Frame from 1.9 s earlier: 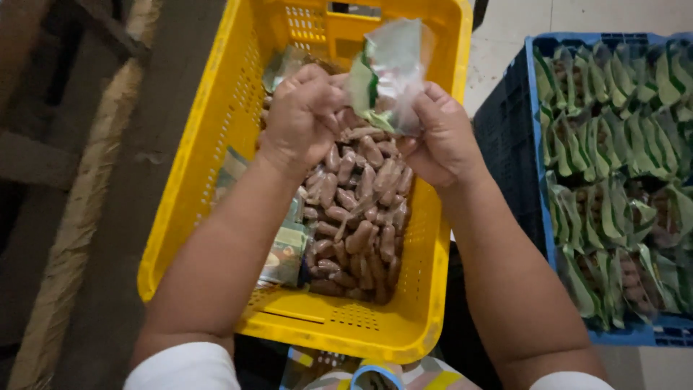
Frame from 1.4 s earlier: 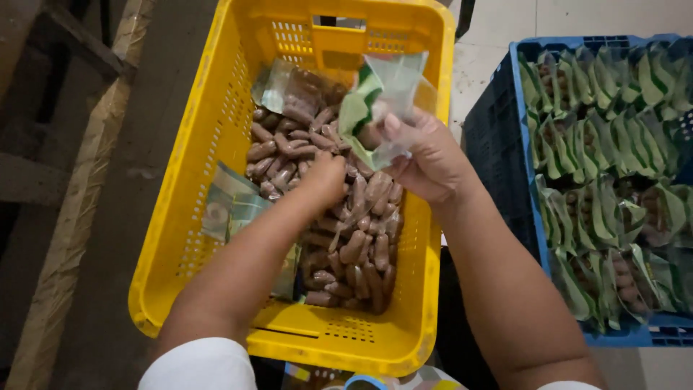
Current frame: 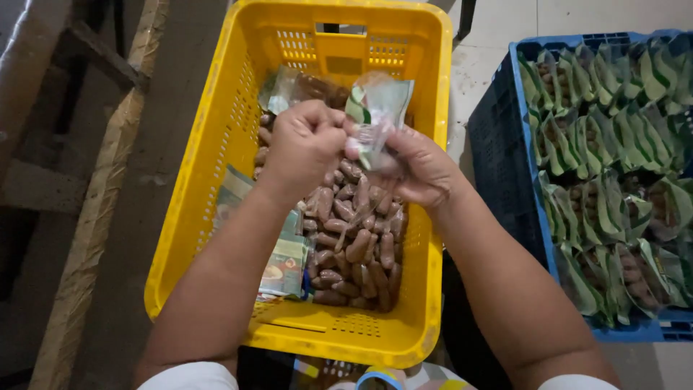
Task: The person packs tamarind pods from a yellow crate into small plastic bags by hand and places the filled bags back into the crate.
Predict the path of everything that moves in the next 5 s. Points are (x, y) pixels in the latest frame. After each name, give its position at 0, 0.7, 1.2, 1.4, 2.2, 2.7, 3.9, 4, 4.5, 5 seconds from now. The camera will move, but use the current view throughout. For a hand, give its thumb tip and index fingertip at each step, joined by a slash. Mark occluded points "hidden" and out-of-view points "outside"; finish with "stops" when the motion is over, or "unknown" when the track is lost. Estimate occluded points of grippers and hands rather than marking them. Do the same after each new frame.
green and clear plastic pouch: (379, 121) (376, 139) (372, 130) (369, 130) (415, 83) (400, 87) (361, 141) (362, 143) stops
brown tamarind pod: hidden hidden hidden hidden hidden (330, 135) (344, 138) (346, 140) (355, 144) hidden
left hand: (345, 138)/(326, 141) (339, 160)/(343, 145) (329, 157)/(329, 147) (327, 178)/(337, 163) (367, 150)/(367, 145) (329, 149)/(319, 129) (352, 144)/(347, 142) (344, 143)/(343, 144) (355, 135)/(350, 144) (350, 143)/(337, 143)
right hand: (382, 125)/(374, 123) (376, 142)/(369, 135) (385, 125)/(374, 126) (399, 103)/(369, 118) (452, 85)/(421, 74) (436, 68)/(402, 73) (362, 137)/(362, 128) (362, 138)/(362, 129) (372, 123)/(366, 129) (370, 126)/(367, 141)

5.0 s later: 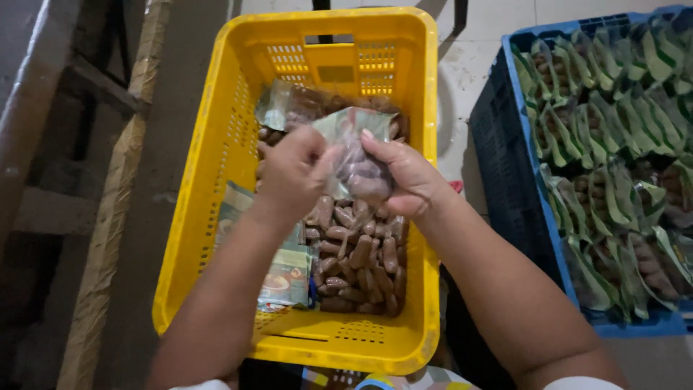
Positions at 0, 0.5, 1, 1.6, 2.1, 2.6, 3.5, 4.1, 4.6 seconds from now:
green and clear plastic pouch: (355, 154) (349, 167) (351, 154) (346, 149) (344, 157) (352, 153) (392, 108) (346, 140) (356, 152)
brown tamarind pod: hidden hidden hidden hidden hidden hidden hidden (321, 127) (348, 140)
crumpled clear plastic wrapping: hidden hidden hidden (308, 151) (308, 161) (312, 164) (297, 137) (288, 120) (312, 144)
left hand: (338, 154)/(326, 154) (335, 167)/(341, 169) (343, 151)/(319, 142) (321, 149)/(307, 150) (327, 164)/(306, 166) (309, 149)/(287, 156) (348, 183)/(345, 176) (304, 119)/(292, 107) (331, 135)/(323, 142)
right hand: (359, 135)/(357, 150) (352, 142)/(357, 160) (356, 134)/(352, 152) (362, 142)/(356, 147) (353, 144)/(351, 150) (354, 145)/(355, 145) (446, 90)/(394, 93) (393, 97)/(342, 117) (364, 134)/(356, 132)

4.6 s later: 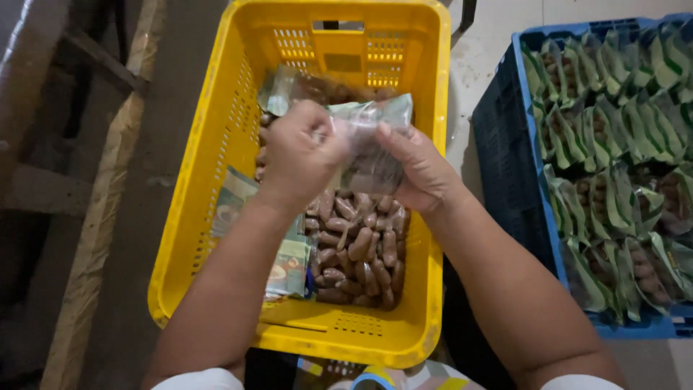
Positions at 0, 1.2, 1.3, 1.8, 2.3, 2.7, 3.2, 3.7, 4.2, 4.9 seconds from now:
green and clear plastic pouch: (368, 143) (408, 116) (402, 117) (372, 142) (386, 138) (352, 132) (351, 165) (337, 180) (379, 141) (309, 52)
brown tamarind pod: (360, 130) (418, 101) (414, 102) hidden hidden hidden hidden hidden hidden hidden
brown tamarind pod: hidden (315, 112) (309, 104) (360, 127) (387, 108) hidden hidden hidden hidden hidden
crumpled clear plastic wrapping: (323, 132) (284, 101) (274, 98) (321, 125) (329, 148) (125, 321) hidden hidden hidden hidden
left hand: (342, 124)/(334, 131) (315, 115)/(307, 105) (307, 104)/(297, 94) (351, 118)/(335, 116) (333, 131)/(313, 126) (133, 302)/(118, 301) unknown
right hand: (378, 124)/(369, 122) (474, 85)/(407, 92) (466, 87)/(399, 94) (383, 124)/(362, 125) (390, 108)/(376, 123) (395, 105)/(372, 103) (407, 100)/(401, 121) (387, 122)/(402, 145) (413, 106)/(388, 106) (450, 86)/(451, 74)

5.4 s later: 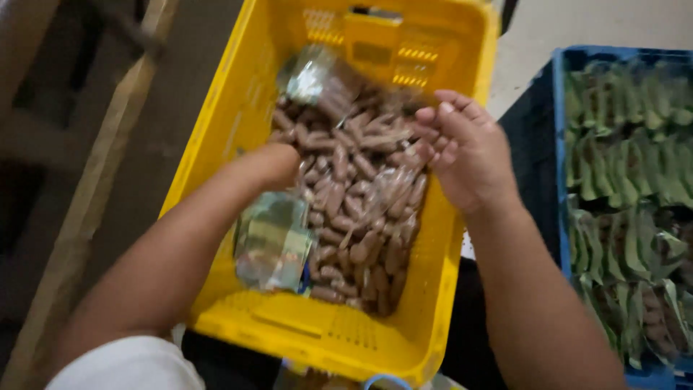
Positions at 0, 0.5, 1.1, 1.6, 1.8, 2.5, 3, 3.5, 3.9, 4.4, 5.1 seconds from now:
green and clear plastic pouch: hidden (278, 241) (349, 155) (414, 123) (416, 113) (449, 129) (418, 133) (401, 139) (408, 127) (400, 113) (407, 116)
left hand: (294, 181)/(291, 174) (279, 223)/(274, 219) (351, 181)/(334, 179) (393, 126)/(393, 126) (383, 120)/(379, 131) (301, 169)/(308, 155) (376, 190)/(381, 163) (379, 147)/(379, 117) (392, 156)/(395, 155) (376, 138)/(372, 135) (399, 141)/(382, 129)
right hand: (440, 105)/(440, 93) (410, 125)/(407, 116) (357, 154)/(352, 144) (423, 111)/(426, 120) (456, 102)/(458, 94) (471, 105)/(460, 93) (442, 115)/(431, 87) (418, 117)/(408, 89) (407, 126)/(392, 111) (420, 123)/(403, 102) (423, 111)/(413, 103)

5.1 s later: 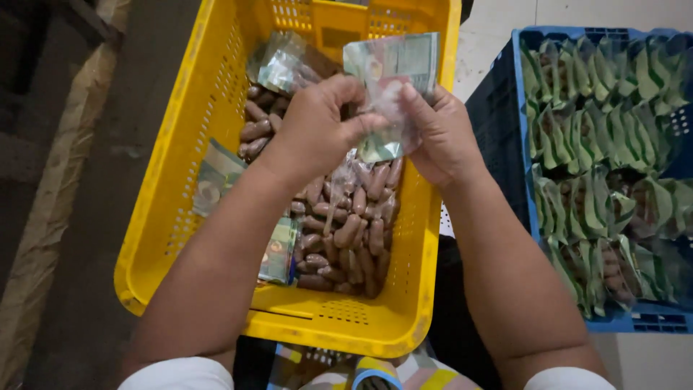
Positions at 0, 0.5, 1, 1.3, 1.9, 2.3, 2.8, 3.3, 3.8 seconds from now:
green and clear plastic pouch: (390, 93) (396, 97) (388, 84) (370, 99) (366, 103) (374, 103) (394, 98) (421, 82) (396, 98)
brown tamarind pod: hidden hidden (358, 97) (323, 106) (324, 105) (354, 107) hidden hidden hidden
left hand: (384, 119)/(366, 108) (350, 107)/(351, 113) (332, 88)/(316, 81) (319, 83)/(296, 75) (286, 47)/(263, 59) (323, 64)/(301, 74) (370, 137)/(361, 129) (373, 128)/(382, 123) (368, 154)/(360, 134)
right hand: (405, 87)/(394, 81) (390, 103)/(384, 91) (392, 99)/(387, 85) (384, 106)/(376, 94) (383, 103)/(367, 107) (392, 99)/(367, 101) (403, 94)/(390, 88) (464, 75)/(425, 67) (438, 68)/(403, 80)

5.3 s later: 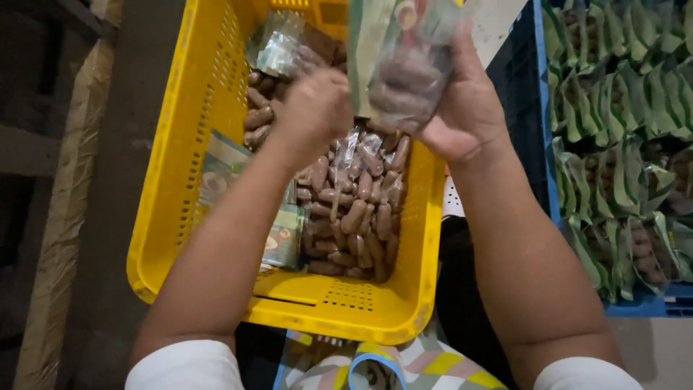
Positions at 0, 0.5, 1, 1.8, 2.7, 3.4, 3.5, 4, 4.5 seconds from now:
green and clear plastic pouch: (403, 58) (428, 54) (391, 84) (378, 109) (381, 84) (386, 73) (383, 69) (355, 94) (358, 110)
brown tamarind pod: hidden hidden hidden hidden hidden hidden hidden (298, 86) (344, 105)
left hand: (348, 107)/(349, 106) (367, 159)/(370, 163) (317, 100)/(331, 61) (368, 104)/(345, 122) (324, 81)/(309, 91) (306, 128)/(262, 111) (297, 138)/(275, 125) (286, 71)/(271, 53) (335, 99)/(318, 88)
right hand: (466, 23)/(397, 19) (505, 24)/(429, 11) (455, 40)/(394, 42) (393, 68)/(370, 76) (409, 57)/(385, 63) (444, 44)/(395, 43) (443, 40)/(389, 40) (438, 31)/(354, 47) (364, 89)/(349, 84)

